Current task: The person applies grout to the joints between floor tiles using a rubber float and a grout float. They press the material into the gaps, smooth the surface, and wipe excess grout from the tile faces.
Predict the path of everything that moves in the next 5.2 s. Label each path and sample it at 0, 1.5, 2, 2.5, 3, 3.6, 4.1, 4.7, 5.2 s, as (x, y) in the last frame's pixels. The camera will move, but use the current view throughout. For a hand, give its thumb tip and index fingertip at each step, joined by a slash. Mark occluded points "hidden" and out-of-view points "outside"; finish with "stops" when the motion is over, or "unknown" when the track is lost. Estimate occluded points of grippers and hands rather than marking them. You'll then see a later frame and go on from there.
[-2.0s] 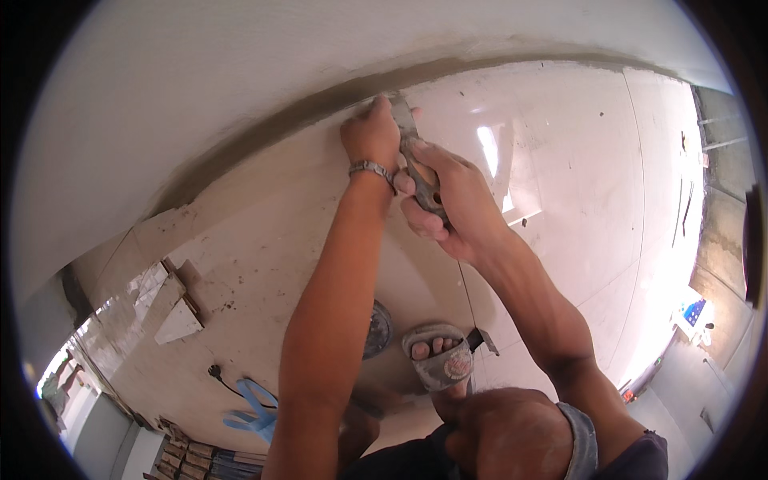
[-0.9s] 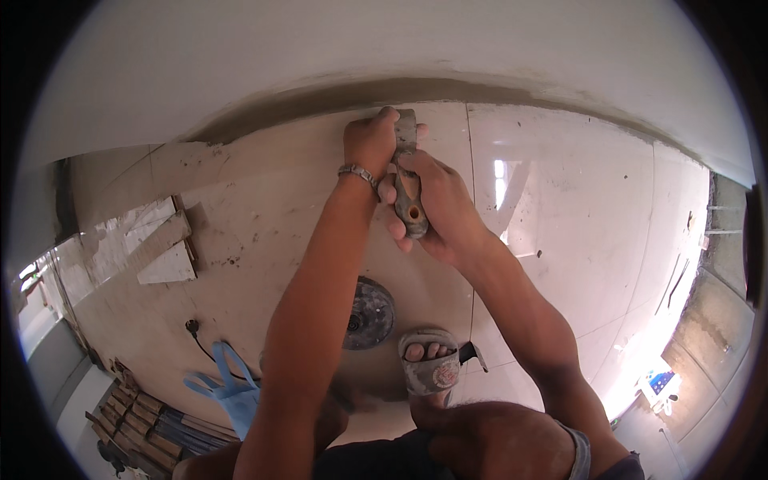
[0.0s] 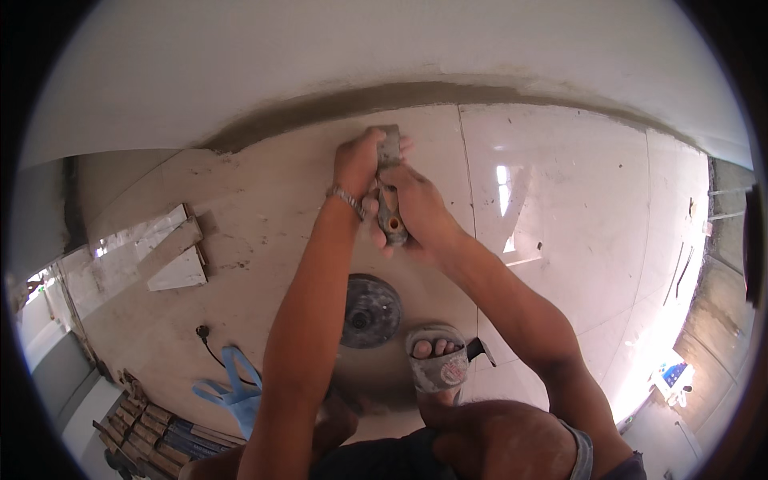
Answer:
metal putty knife with worn handle: (389, 184) (378, 173) (376, 174) (361, 186) (360, 184) (347, 184) (340, 181) (323, 189) (325, 199)
left hand: (381, 131)/(396, 138) (367, 128)/(382, 136) (365, 126)/(380, 138) (355, 134)/(371, 141) (350, 133)/(368, 141) (340, 136)/(353, 144) (333, 132)/(341, 143) (322, 148)/(331, 157) (317, 149)/(325, 156)
right hand: (389, 173)/(377, 181) (372, 164)/(362, 174) (369, 166)/(360, 173) (356, 180)/(346, 184) (353, 176)/(344, 180) (341, 180)/(335, 185) (331, 178)/(326, 180) (315, 191)/(309, 195) (313, 188)/(308, 198)

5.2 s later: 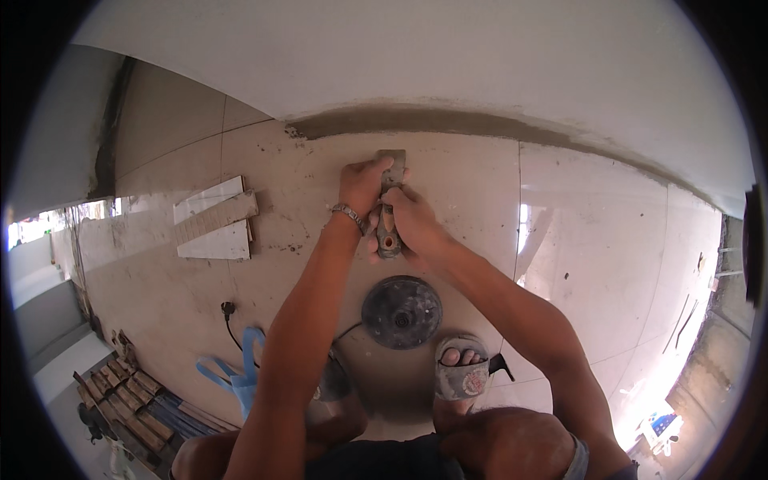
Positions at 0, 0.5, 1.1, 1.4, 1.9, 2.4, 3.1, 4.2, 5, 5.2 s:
metal putty knife with worn handle: (389, 202) (386, 186) (367, 200) (359, 200) (319, 203) (318, 218) (309, 200) (332, 197) (490, 249) (520, 245)
left hand: (387, 155)/(391, 163) (386, 146)/(393, 155) (367, 150)/(376, 156) (361, 150)/(370, 159) (319, 155)/(331, 165) (317, 171)/(326, 181) (317, 154)/(323, 167) (351, 154)/(350, 166) (367, 161)/(337, 150) (430, 164)/(405, 149)
right hand: (385, 189)/(377, 197) (382, 175)/(375, 183) (361, 188)/(352, 201) (355, 186)/(345, 201) (312, 192)/(302, 211) (309, 205)/(298, 222) (303, 190)/(294, 204) (330, 188)/(318, 200) (496, 246)/(479, 243) (529, 241)/(511, 235)

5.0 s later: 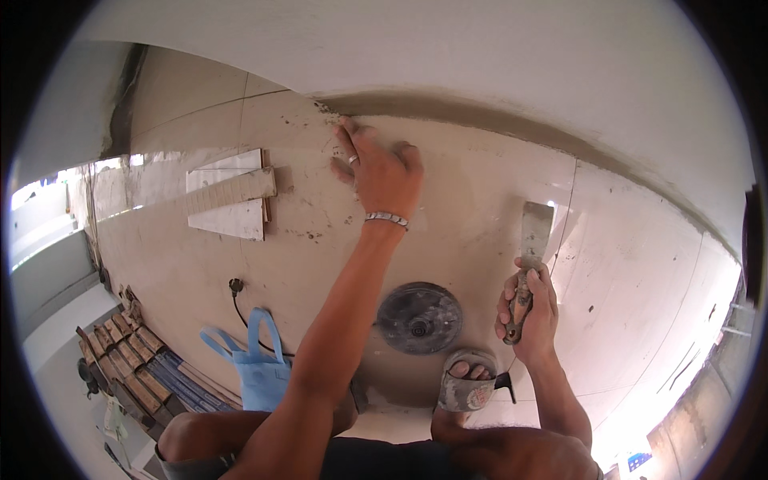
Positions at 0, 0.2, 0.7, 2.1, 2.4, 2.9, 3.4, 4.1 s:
metal putty knife with worn handle: (526, 272) (556, 273) (596, 284) (650, 296) (670, 315) (559, 235) (577, 193) (567, 191)
left hand: (406, 148)/(372, 130) (476, 163)/(450, 141) (410, 134)/(358, 117) (521, 157)/(474, 127) (622, 257)/(632, 222) (462, 180)/(446, 134) (456, 178)/(437, 132) (453, 177)/(437, 132)
right hand: (533, 271)/(515, 262) (567, 272)/(549, 260) (607, 283)/(593, 269) (665, 300)/(655, 274) (679, 319)/(673, 290) (554, 254)/(564, 231) (572, 208)/(574, 208) (564, 211)/(564, 212)

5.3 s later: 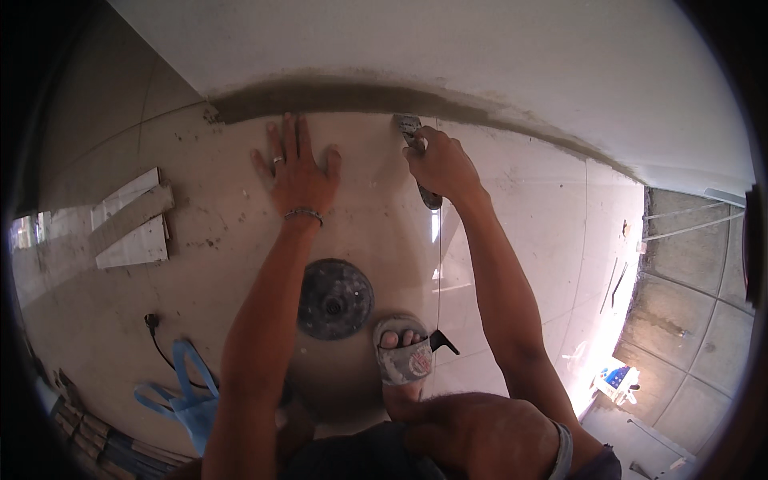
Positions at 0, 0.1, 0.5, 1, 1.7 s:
metal putty knife with worn handle: (419, 156) (411, 162) (389, 162) (498, 221) (452, 158)
right hand: (409, 153)/(418, 143) (405, 153)/(414, 145) (386, 153)/(395, 141) (496, 210)/(493, 202) (451, 165)/(448, 161)

